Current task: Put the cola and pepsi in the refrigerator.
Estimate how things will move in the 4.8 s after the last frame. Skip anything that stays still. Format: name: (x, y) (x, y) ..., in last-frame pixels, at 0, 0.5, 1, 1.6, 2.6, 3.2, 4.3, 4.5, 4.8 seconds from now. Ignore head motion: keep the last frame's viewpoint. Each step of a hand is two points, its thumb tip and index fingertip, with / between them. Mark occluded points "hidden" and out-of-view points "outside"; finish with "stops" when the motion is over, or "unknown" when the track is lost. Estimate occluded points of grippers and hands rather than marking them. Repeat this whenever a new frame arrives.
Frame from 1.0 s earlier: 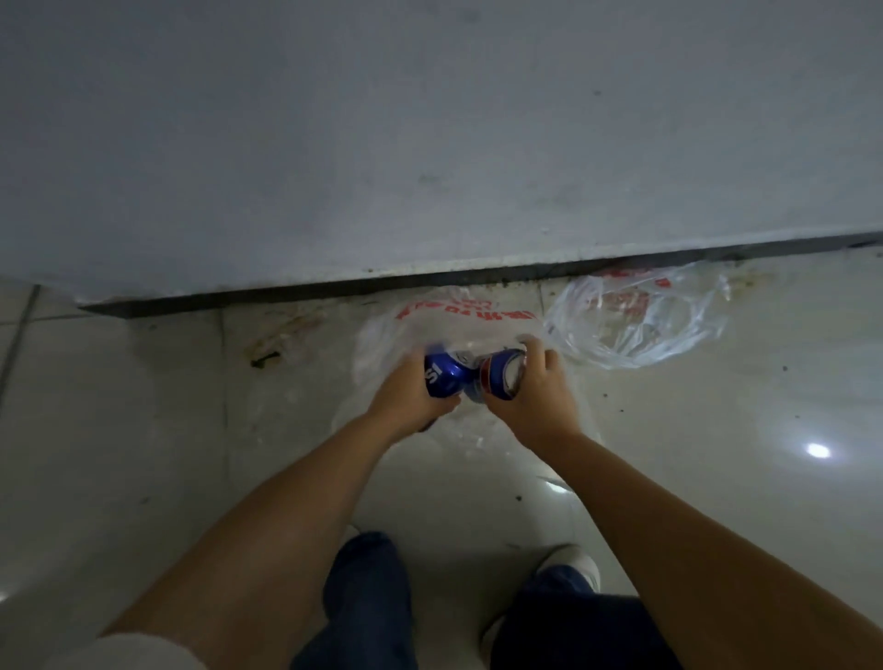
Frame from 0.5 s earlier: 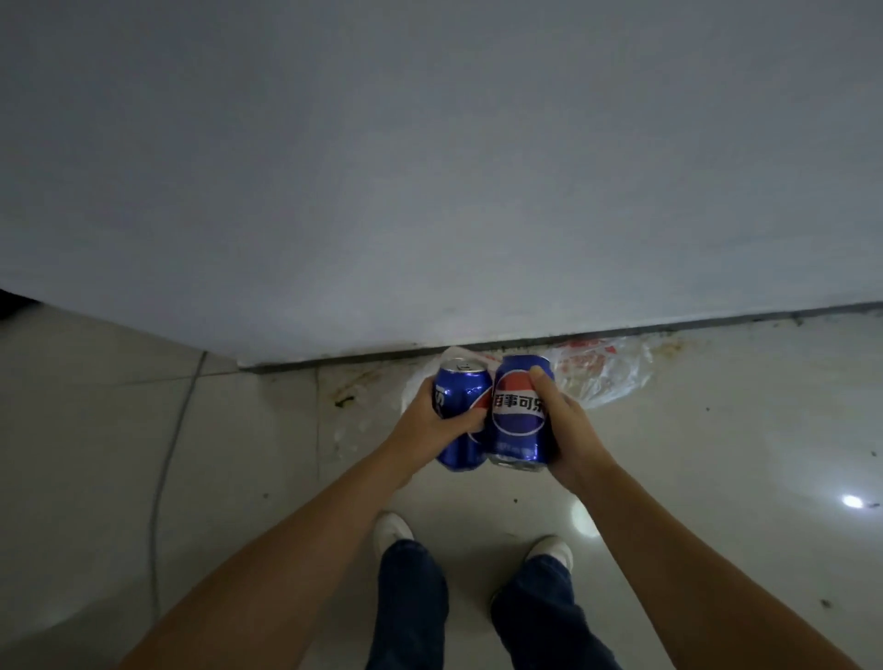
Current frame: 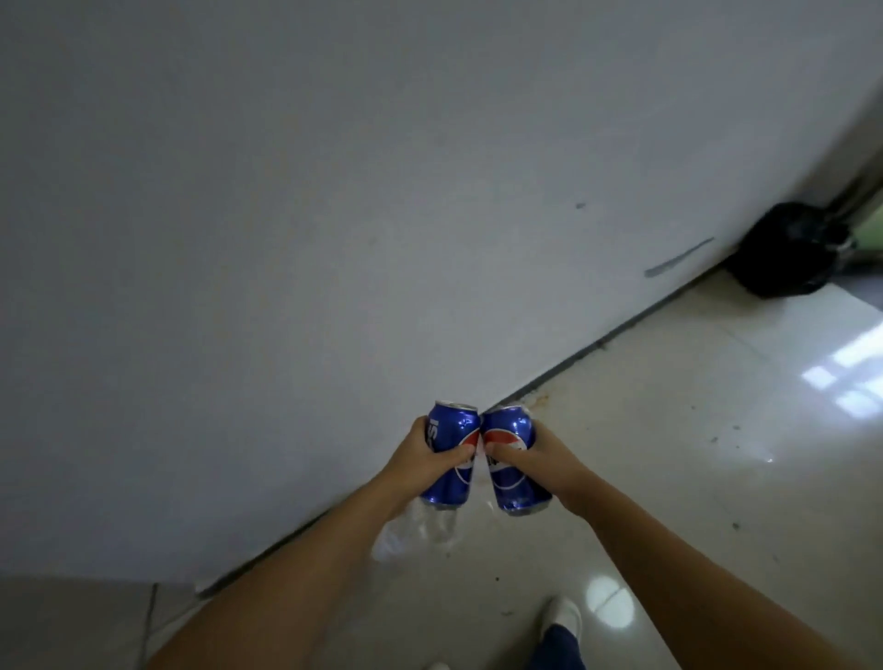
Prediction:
blue Pepsi can: (450, 453) (819, 625) hidden hidden hidden hidden hidden hidden hidden
blue Pepsi can: (515, 459) outside hidden hidden hidden hidden hidden hidden hidden
left hand: (480, 448)/(453, 428) outside/(880, 611) unknown
right hand: (484, 450)/(490, 434) outside unknown

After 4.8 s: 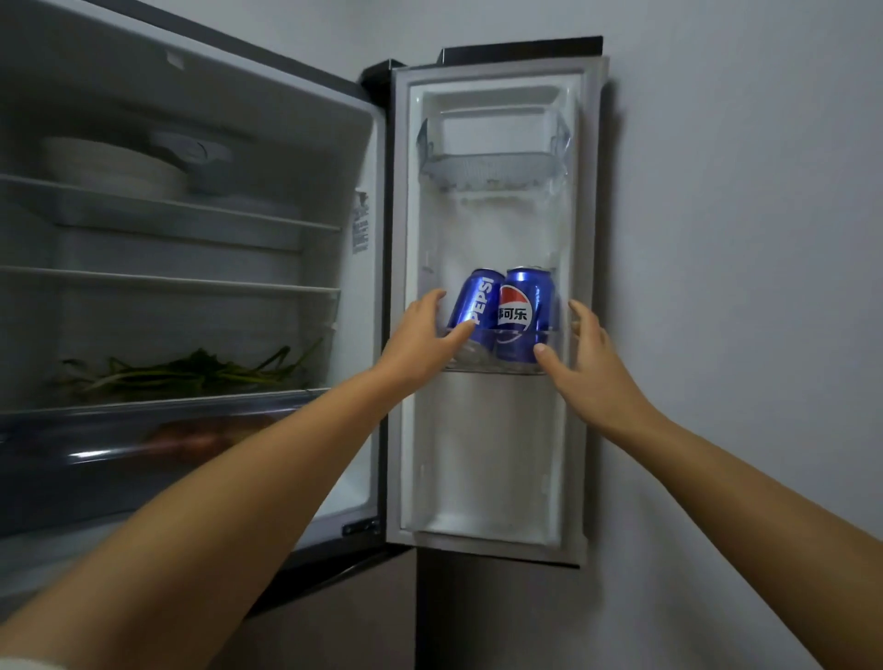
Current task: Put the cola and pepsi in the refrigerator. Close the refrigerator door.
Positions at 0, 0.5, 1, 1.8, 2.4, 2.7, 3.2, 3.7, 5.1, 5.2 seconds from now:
left refrigerator door: outside outside outside outside outside outside outside outside (101, 335) (101, 335)
right refrigerator door: (494, 311) (494, 311) (494, 311) (494, 311) (494, 311) (494, 311) (494, 311) (494, 311) (479, 316) (470, 322)
left hand: (473, 322)/(446, 287) (285, 665)/(265, 593) unknown
right hand: (534, 345)/(566, 296) (394, 583)/(391, 522) unknown

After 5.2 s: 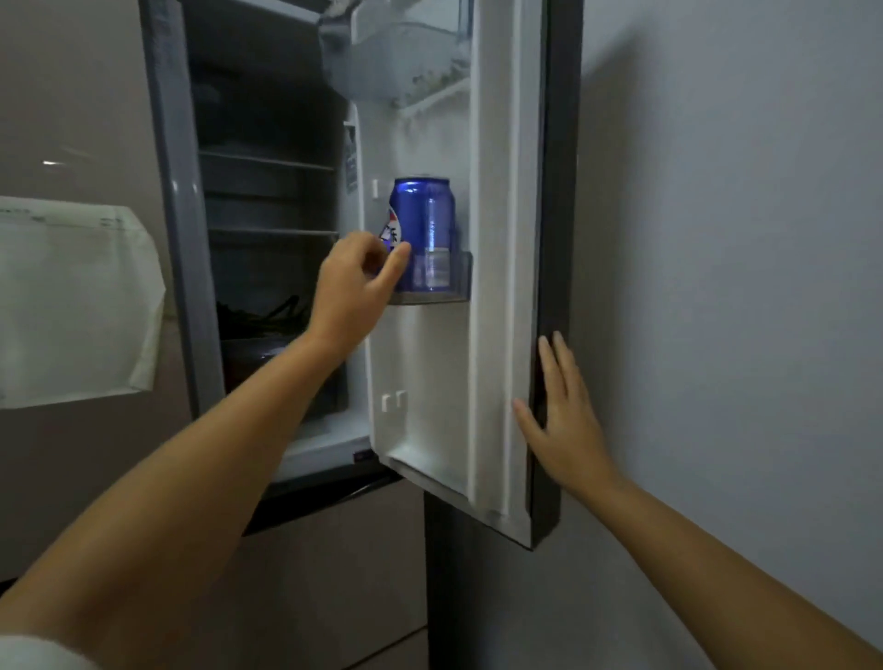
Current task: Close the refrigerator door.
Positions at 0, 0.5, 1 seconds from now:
right refrigerator door: (462, 256) (344, 277) (325, 275)
left hand: (403, 244)/(386, 269) (405, 356)/(420, 311) (221, 347)/(237, 304)
right hand: (508, 397)/(545, 335) (340, 466)/(371, 376) (240, 427)/(246, 376)

